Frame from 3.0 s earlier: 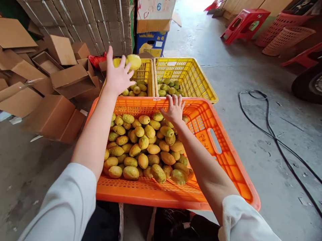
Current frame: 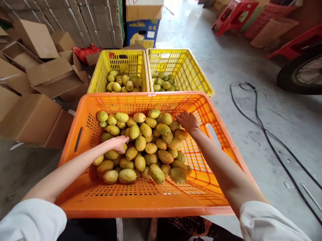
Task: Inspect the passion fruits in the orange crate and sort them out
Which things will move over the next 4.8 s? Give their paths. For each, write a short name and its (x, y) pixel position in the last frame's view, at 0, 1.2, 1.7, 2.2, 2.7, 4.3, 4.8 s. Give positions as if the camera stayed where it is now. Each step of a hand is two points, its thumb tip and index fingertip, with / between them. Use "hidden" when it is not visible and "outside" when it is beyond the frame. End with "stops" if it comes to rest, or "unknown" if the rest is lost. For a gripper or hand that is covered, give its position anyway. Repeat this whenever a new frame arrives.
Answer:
large wrinkled yellow passion fruit: (122, 147) (129, 134) (123, 135) (126, 136) hidden hidden (127, 136)
green-brown passion fruit: hidden (144, 136) (156, 134) (149, 138) (152, 136) (155, 135) (151, 137)
left hand: (124, 153)/(127, 145) (130, 123)/(130, 124) (121, 124)/(127, 126) (125, 127)/(127, 127) unknown
right hand: (181, 119)/(176, 118) (142, 126)/(144, 127) (156, 122)/(155, 125) (147, 126)/(148, 127) (151, 125)/(149, 127) (156, 124)/(154, 124) (151, 124)/(150, 129)

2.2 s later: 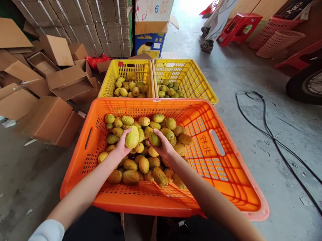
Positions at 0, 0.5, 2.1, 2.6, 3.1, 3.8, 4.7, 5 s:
right hand: (153, 129)/(153, 130) (156, 128)/(155, 130) (161, 128)/(159, 127) (156, 127)/(155, 132) (150, 137)/(153, 132) (155, 128)/(151, 132) (150, 130)/(151, 133) (151, 128)/(150, 129)

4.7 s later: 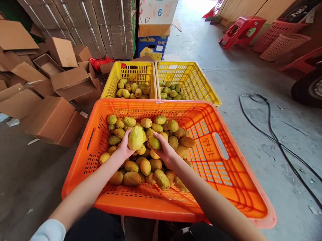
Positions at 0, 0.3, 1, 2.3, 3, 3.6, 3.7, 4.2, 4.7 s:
right hand: (152, 132)/(152, 134) (153, 129)/(152, 131) (157, 129)/(158, 131) (157, 128)/(157, 132) (156, 129)/(156, 131) (159, 133)/(156, 132) (159, 134)/(156, 132) (157, 128)/(156, 131) (160, 130)/(155, 132)

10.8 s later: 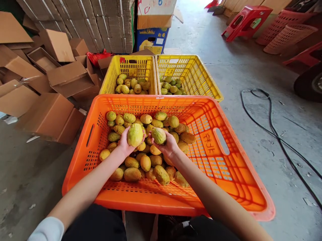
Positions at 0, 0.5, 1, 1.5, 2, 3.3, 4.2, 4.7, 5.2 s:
left hand: (131, 127)/(139, 125) (137, 127)/(140, 125) (133, 126)/(143, 126) (130, 126)/(141, 126) (136, 127)/(144, 126) (132, 128)/(137, 130) (129, 131)/(135, 130) (137, 129)/(139, 131) (137, 129)/(143, 131)
right hand: (159, 130)/(155, 127) (155, 125)/(156, 126) (158, 125)/(155, 125) (162, 123)/(157, 126) (158, 127)/(157, 128) (154, 127)/(155, 128) (156, 128)/(155, 128) (152, 130)/(155, 129) (159, 131)/(155, 131)

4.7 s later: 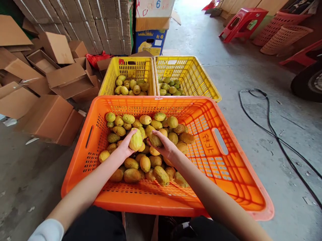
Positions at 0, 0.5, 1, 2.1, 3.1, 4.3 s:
right hand: (151, 131)/(154, 130) (157, 132)/(154, 132) (156, 133)/(151, 131) (155, 129)/(153, 129) (160, 127)/(156, 128) (152, 127)/(154, 129)

